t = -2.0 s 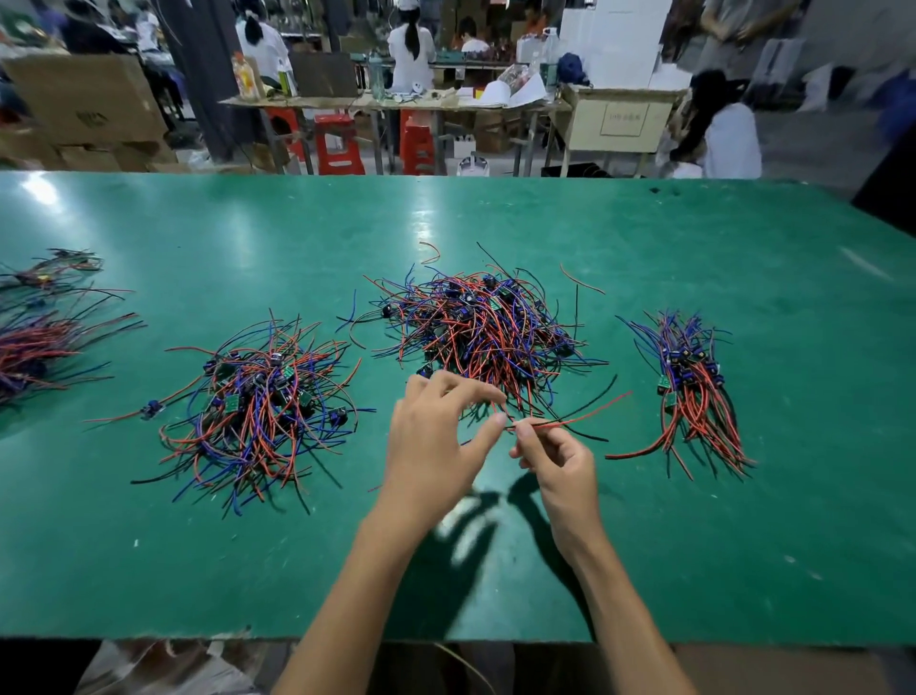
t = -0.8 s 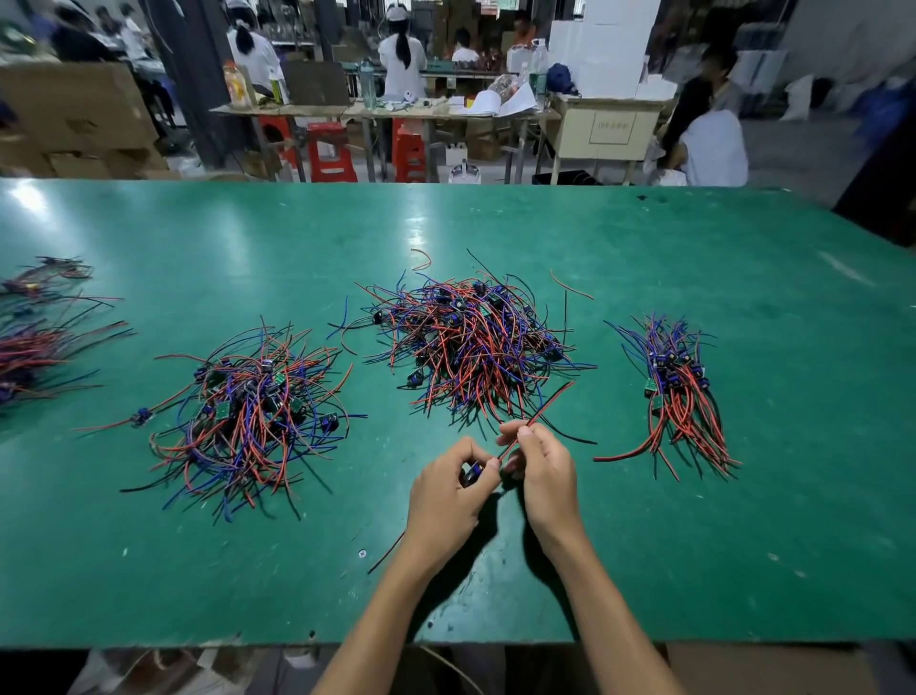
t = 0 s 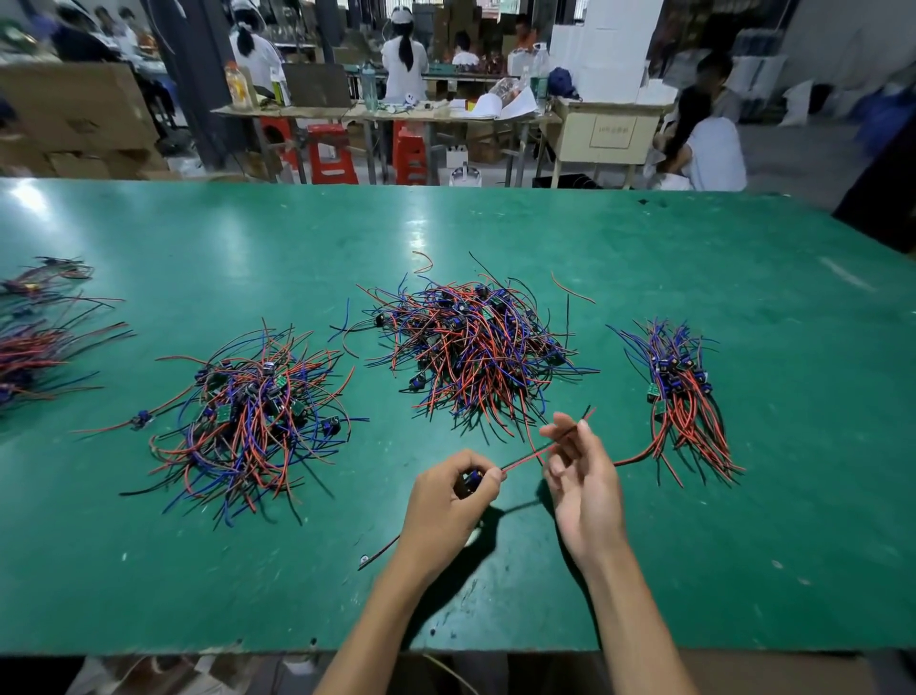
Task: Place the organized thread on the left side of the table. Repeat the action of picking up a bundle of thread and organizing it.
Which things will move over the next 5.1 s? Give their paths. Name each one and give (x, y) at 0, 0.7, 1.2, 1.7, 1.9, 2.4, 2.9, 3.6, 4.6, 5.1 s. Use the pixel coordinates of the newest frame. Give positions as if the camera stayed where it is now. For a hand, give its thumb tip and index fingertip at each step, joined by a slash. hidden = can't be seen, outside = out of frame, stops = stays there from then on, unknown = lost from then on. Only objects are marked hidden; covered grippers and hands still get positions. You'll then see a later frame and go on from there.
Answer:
small circuit module with red, black and blue wires: (471, 480) (492, 458) (497, 465) (492, 461) (516, 443) hidden hidden hidden hidden hidden
small circuit module with red, black and blue wires: hidden hidden hidden hidden hidden hidden (557, 390) (487, 443) (491, 481) (487, 490)
left hand: (501, 470)/(500, 482) (468, 473)/(473, 454) (453, 472)/(456, 460) (455, 466)/(451, 452) (451, 458)/(446, 449) (393, 443)/(408, 445) (404, 448)/(420, 454) (480, 446)/(485, 447) (488, 489)/(495, 474) (493, 500)/(470, 481)
right hand: (575, 422)/(552, 418) (529, 435)/(521, 423) (532, 438)/(531, 409) (519, 440)/(504, 436) (543, 425)/(528, 436) (642, 350)/(634, 353) (547, 390)/(554, 379) (459, 494)/(467, 490) (496, 462)/(493, 470) (497, 472)/(495, 444)

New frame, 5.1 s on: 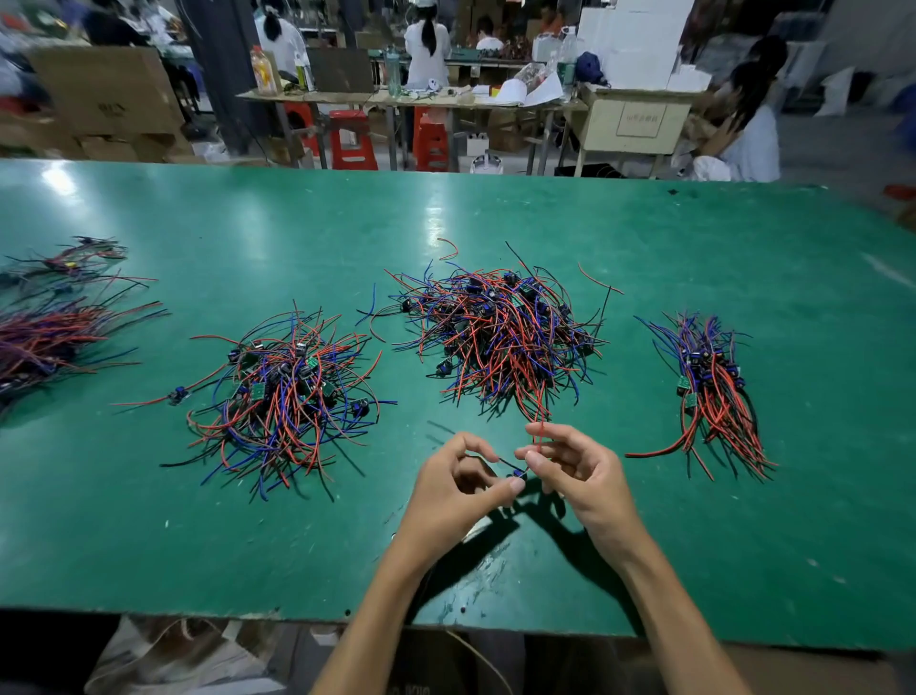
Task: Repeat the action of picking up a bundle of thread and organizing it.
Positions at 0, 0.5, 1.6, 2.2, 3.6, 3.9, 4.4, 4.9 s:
small circuit module with red, black and blue wires: (518, 474) (526, 472) (523, 474) (530, 476) (524, 471) (526, 472) (530, 488) (522, 503)
left hand: (524, 484)/(501, 465) (523, 475)/(497, 484) (526, 467)/(506, 430) (528, 465)/(529, 444) (531, 465)/(540, 464) (530, 460)/(538, 463) (541, 477)/(539, 488) (539, 492)/(532, 508)
right hand: (528, 457)/(526, 430) (531, 458)/(528, 424) (527, 470)/(522, 458) (543, 445)/(546, 451) (540, 447)/(525, 450) (538, 445)/(526, 449) (566, 435)/(548, 440) (596, 426)/(581, 422)

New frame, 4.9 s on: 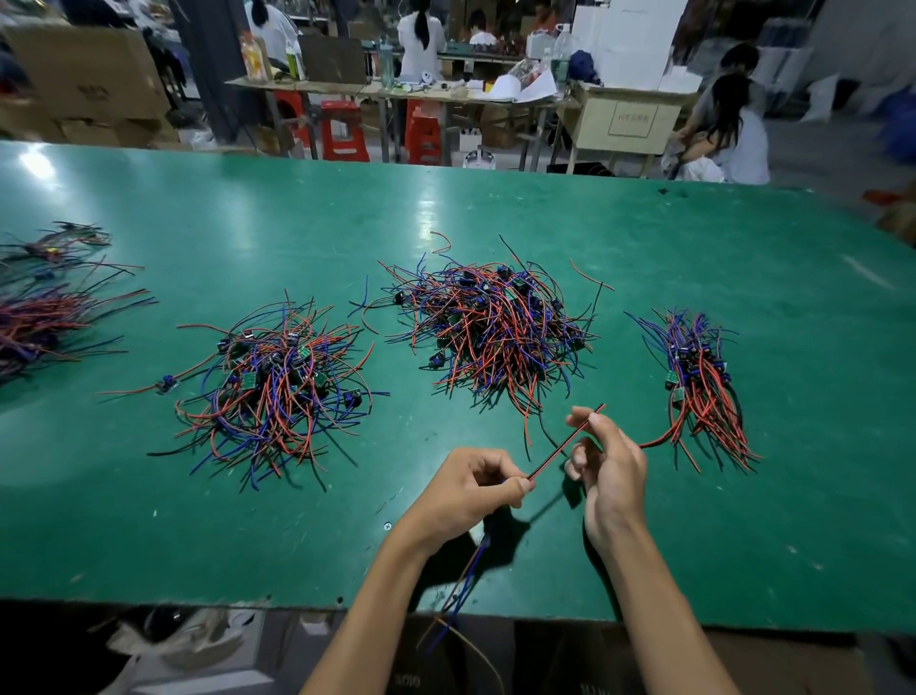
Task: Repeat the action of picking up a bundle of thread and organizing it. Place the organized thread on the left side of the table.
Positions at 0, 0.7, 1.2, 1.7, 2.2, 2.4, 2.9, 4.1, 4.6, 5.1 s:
small circuit module with red, black and blue wires: (514, 493) (477, 436) (517, 427) (545, 435) (569, 449) (564, 450) (556, 460) (538, 486) (543, 452) (531, 425)
left hand: (531, 482)/(523, 497) (476, 413)/(486, 411) (503, 416)/(509, 426) (380, 403)/(452, 407) (530, 458)/(556, 446) (534, 465)/(560, 455) (545, 473)/(553, 466) (547, 470)/(556, 491) (532, 445)/(542, 461) (498, 439)/(502, 433)
right hand: (587, 418)/(572, 414) (474, 463)/(487, 433) (541, 417)/(534, 434) (558, 416)/(544, 431) (570, 423)/(566, 430) (566, 427)/(564, 431) (561, 422)/(541, 427) (582, 391)/(562, 387) (572, 409)/(564, 419) (584, 417)/(572, 410)

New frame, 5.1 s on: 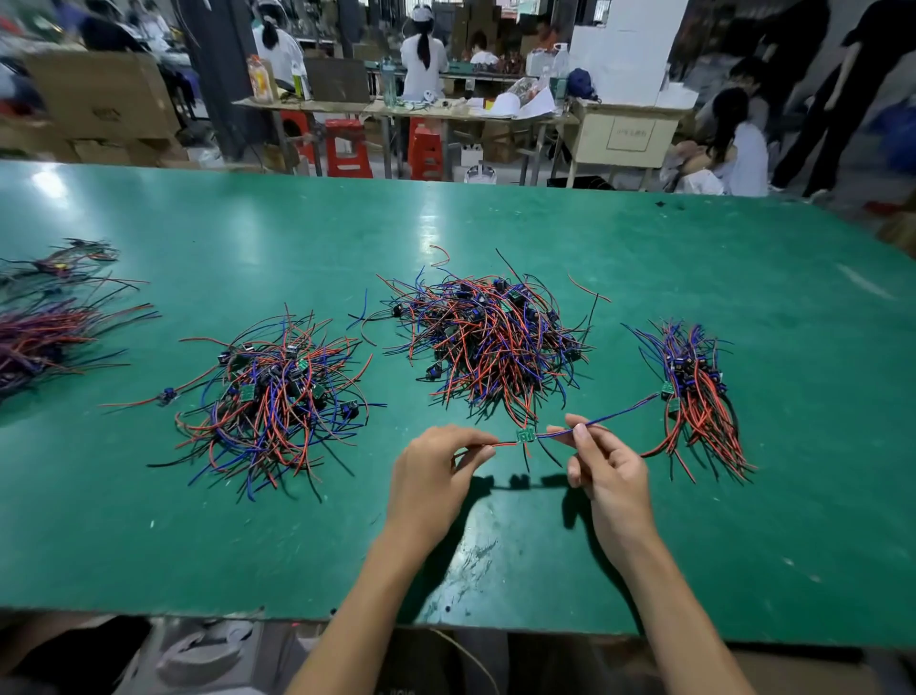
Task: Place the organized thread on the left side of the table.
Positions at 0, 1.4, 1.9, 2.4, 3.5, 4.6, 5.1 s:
small circuit module with red, black and blue wires: hidden (549, 317) (581, 285) (575, 354) stops
small circuit module with red, black and blue wires: hidden hidden hidden hidden (502, 346) (450, 419) (360, 334)
left hand: (493, 449)/(496, 444) (412, 411)/(434, 420) (428, 419)/(450, 422) (428, 410)/(453, 415) (419, 419)/(443, 426) (449, 418)/(454, 423) (357, 349)/(360, 352)
right hand: (578, 427)/(566, 420) (549, 330)/(545, 331) (583, 283)/(572, 289) (499, 379)/(484, 370) (491, 343)/(510, 317) (449, 456)/(445, 446) (527, 415)/(543, 395)

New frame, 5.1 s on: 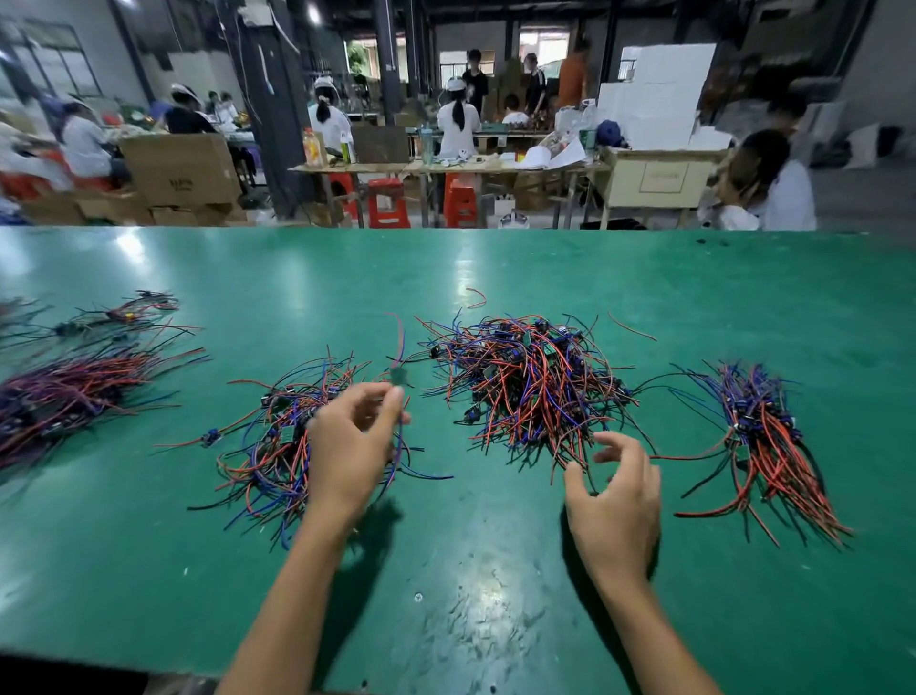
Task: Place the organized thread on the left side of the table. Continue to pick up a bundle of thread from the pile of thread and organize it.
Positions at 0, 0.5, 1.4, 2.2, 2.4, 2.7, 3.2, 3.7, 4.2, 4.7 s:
small circuit module with red, black and blue wires: (398, 375) (345, 414) hidden hidden hidden hidden hidden hidden hidden hidden
small circuit module with red, black and blue wires: hidden (569, 367) (490, 449) (351, 396) hidden hidden hidden hidden hidden hidden
small circuit module with red, black and blue wires: (472, 414) (472, 414) (472, 414) (472, 414) (472, 414) (472, 414) (481, 411) (383, 364) (360, 429) (360, 429)
left hand: (396, 391)/(399, 394) (366, 433)/(343, 431) (491, 457)/(502, 453) (352, 379)/(350, 369) (341, 395)/(317, 391) (455, 398)/(445, 380) (481, 406)/(487, 409) (376, 351)/(390, 348) (428, 378)/(416, 367) (461, 402)/(448, 383)
right hand: (574, 463)/(591, 441) (566, 366)/(567, 359) (523, 458)/(517, 476) (541, 460)/(528, 472) (537, 465)/(526, 477) (538, 465)/(526, 479) (535, 468)/(526, 479) (534, 471)/(525, 481) (532, 477)/(522, 484) (533, 467)/(524, 477)

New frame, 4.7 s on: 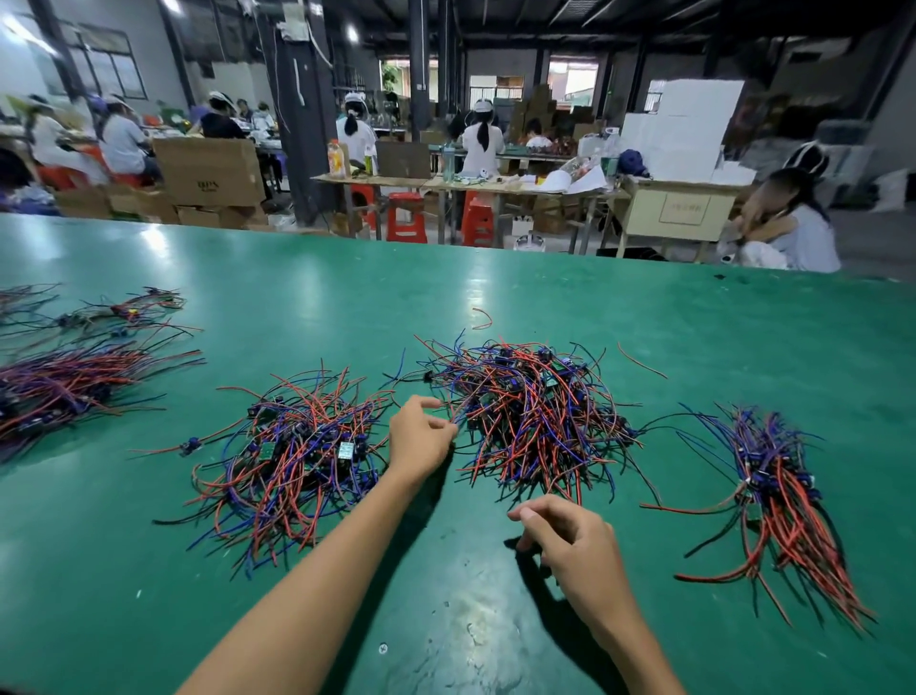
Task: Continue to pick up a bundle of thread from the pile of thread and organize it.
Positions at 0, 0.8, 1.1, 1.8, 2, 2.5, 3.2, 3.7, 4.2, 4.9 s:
small circuit module with red, black and blue wires: hidden (461, 428) (450, 442) (392, 435) (377, 440) (336, 390) hidden hidden hidden hidden
small circuit module with red, black and blue wires: (428, 377) (428, 377) (428, 377) (428, 377) (428, 377) (428, 377) (430, 377) (426, 386) (430, 357) (509, 458)
left hand: (453, 429)/(441, 407) (471, 439)/(464, 448) (457, 448)/(444, 472) (394, 462)/(387, 430) (387, 456)/(354, 439) (348, 382)/(334, 379) (406, 374)/(403, 378) (404, 385)/(398, 391) (404, 325)/(406, 332) (523, 457)/(517, 440)
right hand: (521, 510)/(510, 520) (518, 513)/(507, 522) (519, 511)/(508, 523) (519, 515)/(508, 525) (518, 514)/(507, 526) (514, 519)/(504, 527) (512, 510)/(505, 508) (514, 514)/(505, 512) (518, 512)/(508, 517) (550, 479)/(524, 485)

